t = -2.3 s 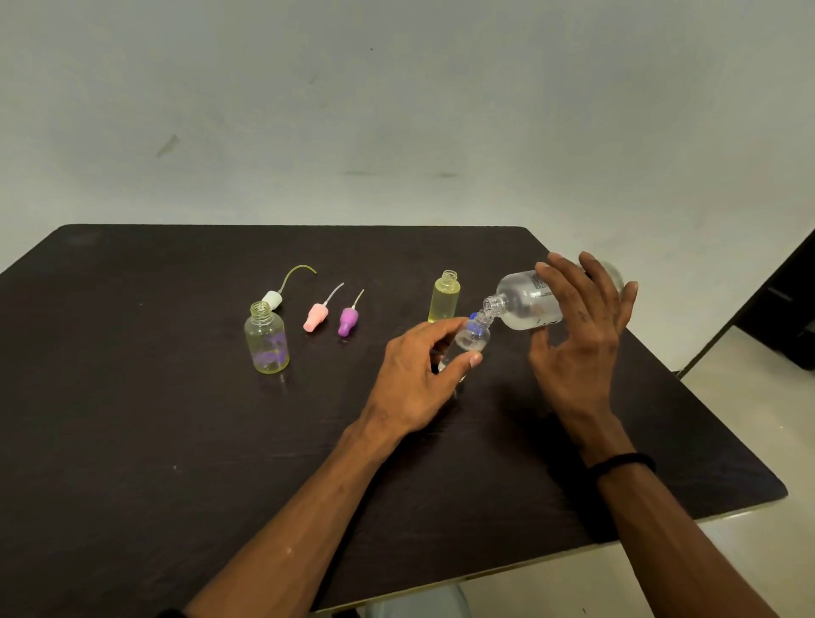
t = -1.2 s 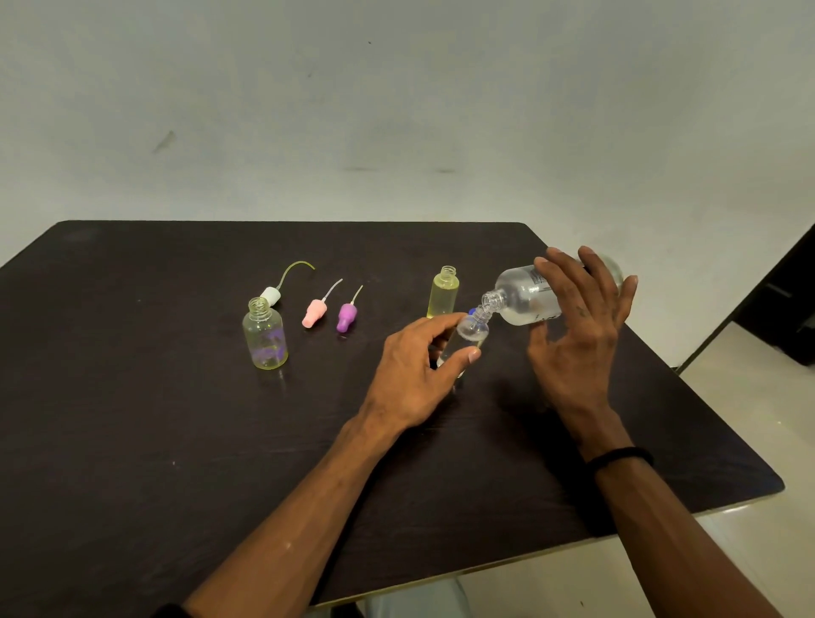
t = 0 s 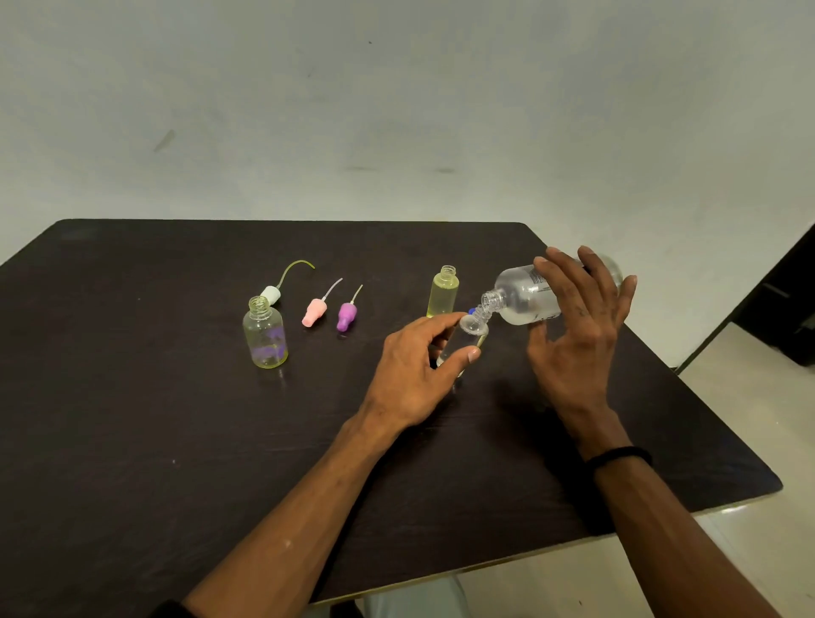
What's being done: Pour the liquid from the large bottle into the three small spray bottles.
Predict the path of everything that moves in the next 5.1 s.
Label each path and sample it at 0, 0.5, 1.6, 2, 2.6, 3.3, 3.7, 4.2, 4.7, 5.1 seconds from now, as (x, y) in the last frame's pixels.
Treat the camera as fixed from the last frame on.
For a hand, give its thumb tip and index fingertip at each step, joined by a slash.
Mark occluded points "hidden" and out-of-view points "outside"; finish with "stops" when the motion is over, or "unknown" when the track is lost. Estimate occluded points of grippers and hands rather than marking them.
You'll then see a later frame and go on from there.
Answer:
large clear bottle with blue label: (548, 289) (542, 292) (525, 309) (529, 308) (530, 313) (549, 315) (551, 312) (544, 312) stops
small clear bottle: (465, 342) (465, 341) (406, 295) stops
small yellowish bottle with purple label: (265, 334) (265, 334) (265, 334) (265, 334) (265, 334) (468, 355) (465, 356) stops
left hand: (475, 347)/(470, 311) (475, 348)/(470, 313) (414, 299)/(402, 273) (414, 321)/(380, 291) (301, 343)/(219, 315) (475, 372)/(462, 319) stops
right hand: (545, 321)/(546, 260) (537, 323)/(541, 261) (495, 318)/(543, 277) (498, 316)/(547, 277) (501, 318)/(549, 282) (531, 346)/(559, 278) (537, 347)/(557, 276) (533, 347)/(548, 277) (531, 339)/(539, 272) (529, 341)/(535, 273)

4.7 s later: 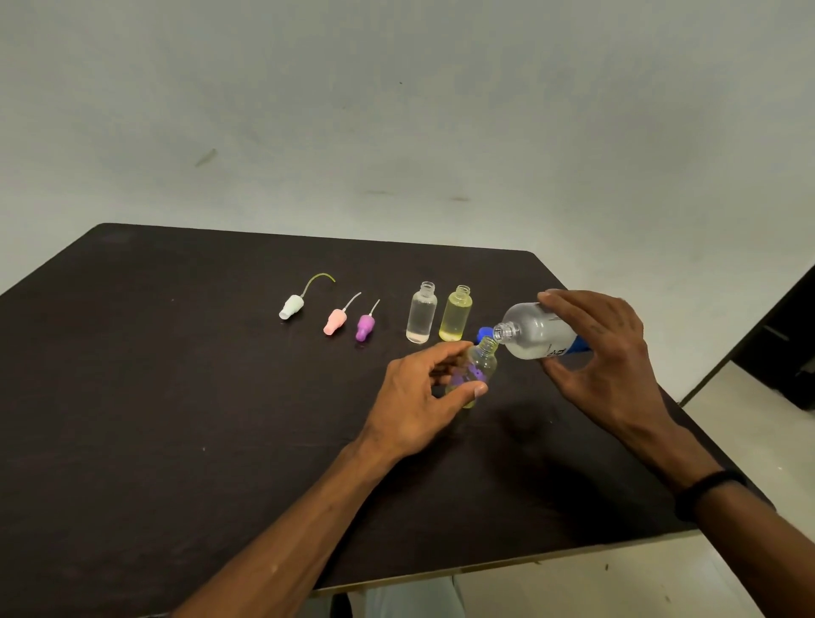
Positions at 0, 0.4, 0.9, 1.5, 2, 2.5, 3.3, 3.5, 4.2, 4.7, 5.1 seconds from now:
large clear bottle with blue label: (549, 330) (547, 330) (546, 326) (544, 323) (544, 321) (544, 320) (544, 317) stops
right hand: (539, 359)/(549, 297) (537, 360)/(545, 297) (540, 354)/(545, 293) (543, 348)/(545, 291) (542, 347)/(544, 290) (543, 343)/(545, 289) (544, 339)/(542, 286) (543, 341)/(542, 286) (542, 339)/(542, 286) (542, 337)/(542, 285) (547, 334)/(540, 285)

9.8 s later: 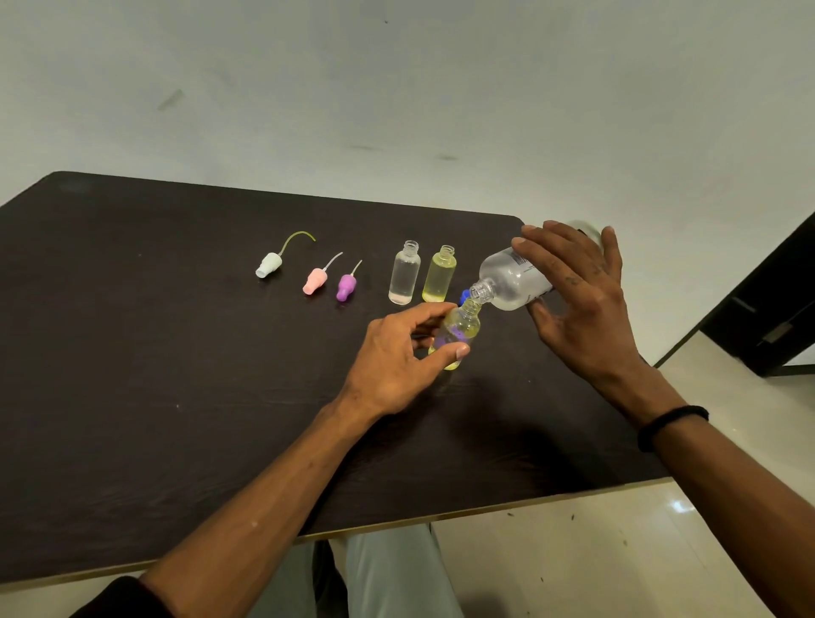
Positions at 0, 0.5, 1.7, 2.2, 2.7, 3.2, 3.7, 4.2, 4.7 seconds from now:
large clear bottle with blue label: (534, 269) (533, 269) (533, 266) (534, 265) (535, 263) (535, 262) (535, 263) (534, 265) (510, 304)
right hand: (535, 290)/(528, 240) (536, 291)/(528, 240) (535, 284)/(526, 238) (537, 283)/(527, 238) (534, 281)/(527, 237) (538, 280)/(526, 236) (537, 279)/(525, 237) (536, 285)/(525, 240) (493, 333)/(523, 271)

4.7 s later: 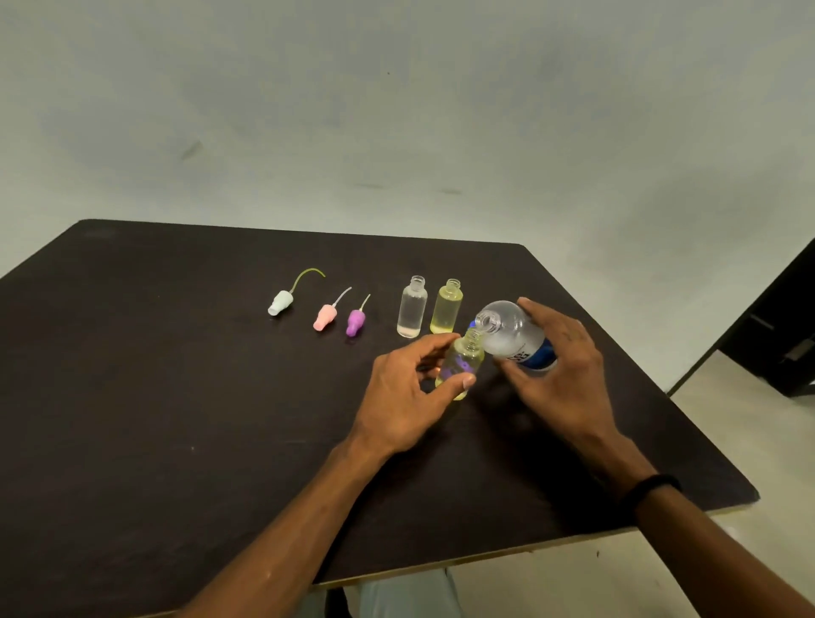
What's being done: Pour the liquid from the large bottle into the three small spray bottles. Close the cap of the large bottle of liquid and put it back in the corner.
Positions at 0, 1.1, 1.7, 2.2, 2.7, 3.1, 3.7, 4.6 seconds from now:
large clear bottle with blue label: (516, 335) (517, 316) (526, 314) stops
small yellowish bottle with purple label: (462, 363) (392, 334) (361, 330) (321, 331) (299, 327) stops
blue bottle cap: (475, 325) (475, 325) (475, 325) (475, 325) (475, 325) (475, 325) (475, 325) (462, 355)
purple spray nozzle: (355, 321) (355, 321) (355, 321) (355, 321) (359, 323) (362, 325) (345, 336) (345, 336)
left hand: (469, 377)/(458, 330) (407, 344)/(389, 314) (372, 343)/(363, 313) (334, 343)/(320, 310) (312, 339)/(292, 304) (310, 341)/(287, 305) (296, 349)/(259, 335) (375, 396)/(366, 380)
right hand: (500, 364)/(526, 303) (494, 322)/(533, 293) (507, 358)/(554, 341) (357, 378)/(378, 335) (334, 333)/(343, 322) (358, 328)/(358, 322) (401, 343)/(412, 346) (458, 358)/(461, 335)

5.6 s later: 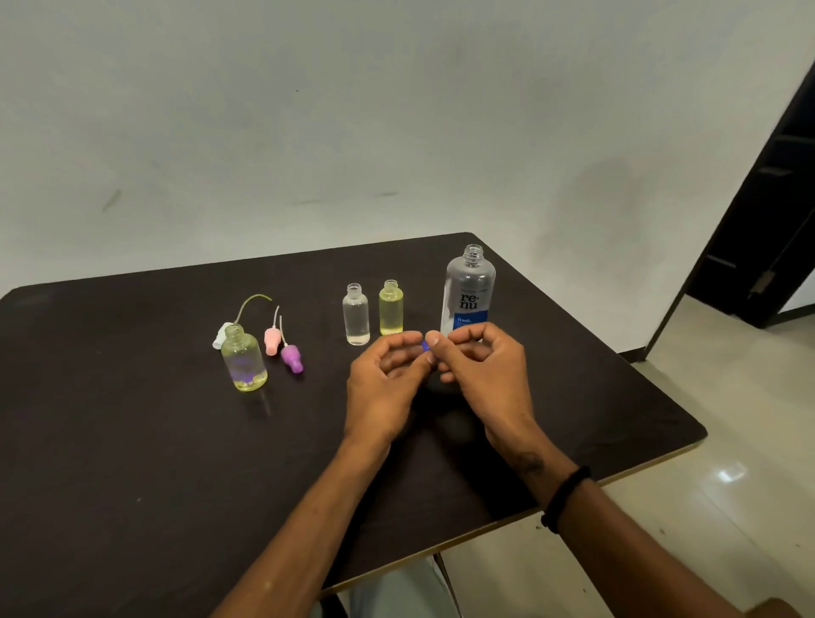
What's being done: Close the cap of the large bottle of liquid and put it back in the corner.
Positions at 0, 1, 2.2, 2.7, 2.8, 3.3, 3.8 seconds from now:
large clear bottle with blue label: (467, 297) (468, 302) (421, 340) (422, 338) (426, 337) (426, 336) (462, 304)
blue bottle cap: (428, 345) (409, 331) (404, 276) (402, 269) (410, 268) (420, 270) (464, 246)
left hand: (433, 355)/(422, 337) (407, 339)/(398, 325) (394, 274)/(406, 254) (420, 269)/(405, 257) (423, 268)/(410, 256) (421, 270)/(423, 254) (394, 273)/(390, 255)
right hand: (432, 336)/(448, 340) (439, 313)/(491, 274) (399, 357)/(440, 295) (399, 354)/(441, 293) (403, 350)/(444, 290) (404, 350)/(446, 290) (437, 315)/(485, 266)

